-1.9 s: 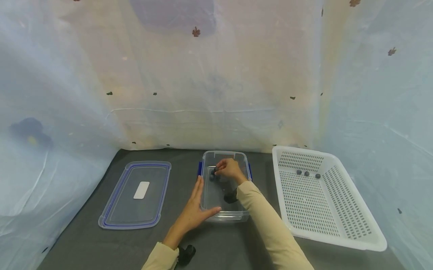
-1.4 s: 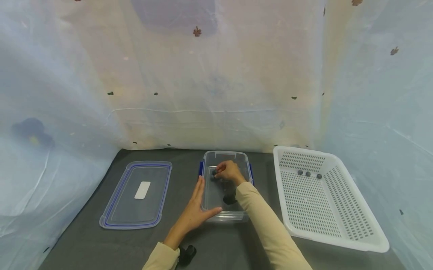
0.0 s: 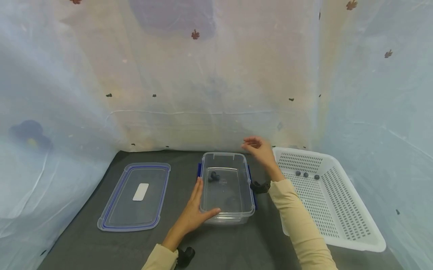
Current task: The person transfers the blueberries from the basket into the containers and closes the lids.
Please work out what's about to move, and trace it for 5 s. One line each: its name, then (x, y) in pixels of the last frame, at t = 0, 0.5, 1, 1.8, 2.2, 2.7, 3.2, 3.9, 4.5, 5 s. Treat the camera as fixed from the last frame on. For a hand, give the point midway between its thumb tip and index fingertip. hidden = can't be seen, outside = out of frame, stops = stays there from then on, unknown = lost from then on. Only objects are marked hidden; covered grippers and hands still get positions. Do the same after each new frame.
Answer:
blueberry: (298, 173) (298, 173) (298, 173) (298, 173) (298, 173) (299, 175) (297, 175) (292, 168) (290, 152) (272, 144)
right hand: (240, 143) (276, 139) (297, 157) (299, 174) (298, 175) (299, 177) (297, 179) (292, 170) (290, 153) (272, 145)

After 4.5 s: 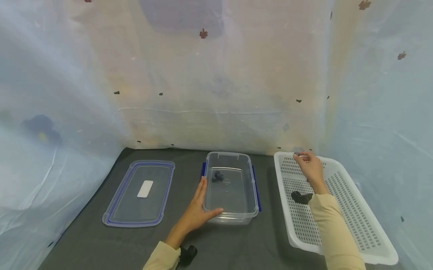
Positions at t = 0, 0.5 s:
blueberry: (296, 154) (278, 146)
right hand: (296, 155) (277, 146)

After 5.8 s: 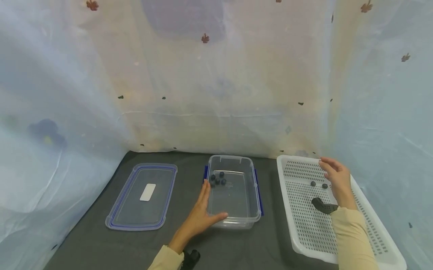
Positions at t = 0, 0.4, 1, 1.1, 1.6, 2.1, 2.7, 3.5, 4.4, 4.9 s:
blueberry: (313, 184) (313, 184) (313, 184) (313, 184) (313, 183) (316, 177) (319, 161) (292, 148) (244, 149) (230, 154)
right hand: (318, 159) (319, 166) (317, 183) (316, 184) (313, 188) (315, 180) (318, 163) (291, 150) (242, 151) (228, 156)

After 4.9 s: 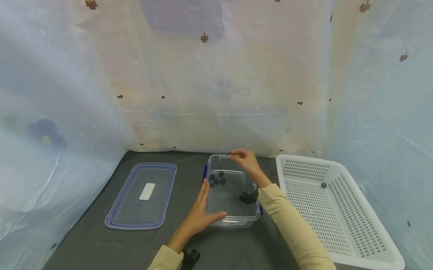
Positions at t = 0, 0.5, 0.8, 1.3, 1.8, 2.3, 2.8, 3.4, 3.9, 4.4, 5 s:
blueberry: (229, 154) (223, 164) (221, 167) (220, 174) stops
right hand: (227, 155) (221, 165) (219, 169) (218, 177) (217, 176) (219, 165) (225, 152) (253, 149) (286, 147) (315, 155) (323, 173)

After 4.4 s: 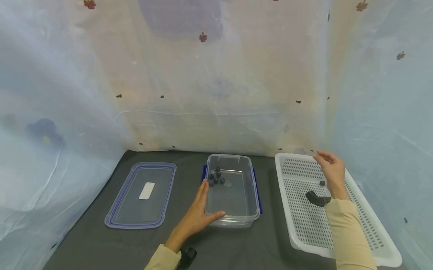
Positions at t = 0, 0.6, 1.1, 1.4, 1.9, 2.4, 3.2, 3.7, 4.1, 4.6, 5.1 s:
blueberry: (322, 183) (322, 183) (322, 183) (322, 183) (320, 184) (320, 185) (318, 176) (317, 164) (309, 156) (277, 147) (243, 147)
right hand: (314, 153) (322, 171) (323, 181) (323, 184) (322, 187) (320, 190) (319, 180) (317, 166) (309, 158) (276, 149) (242, 149)

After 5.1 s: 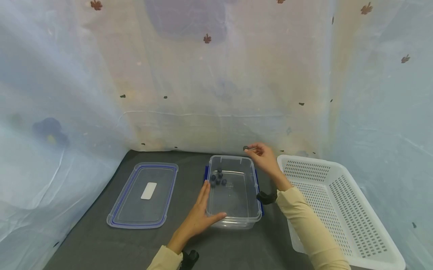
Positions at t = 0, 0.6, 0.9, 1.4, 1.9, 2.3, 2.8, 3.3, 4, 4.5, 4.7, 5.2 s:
blueberry: (246, 148) (226, 162) (224, 170) (220, 175) stops
right hand: (244, 150) (224, 164) (223, 173) (220, 179) (219, 176) (218, 164) (213, 156) (175, 183) (166, 195) stops

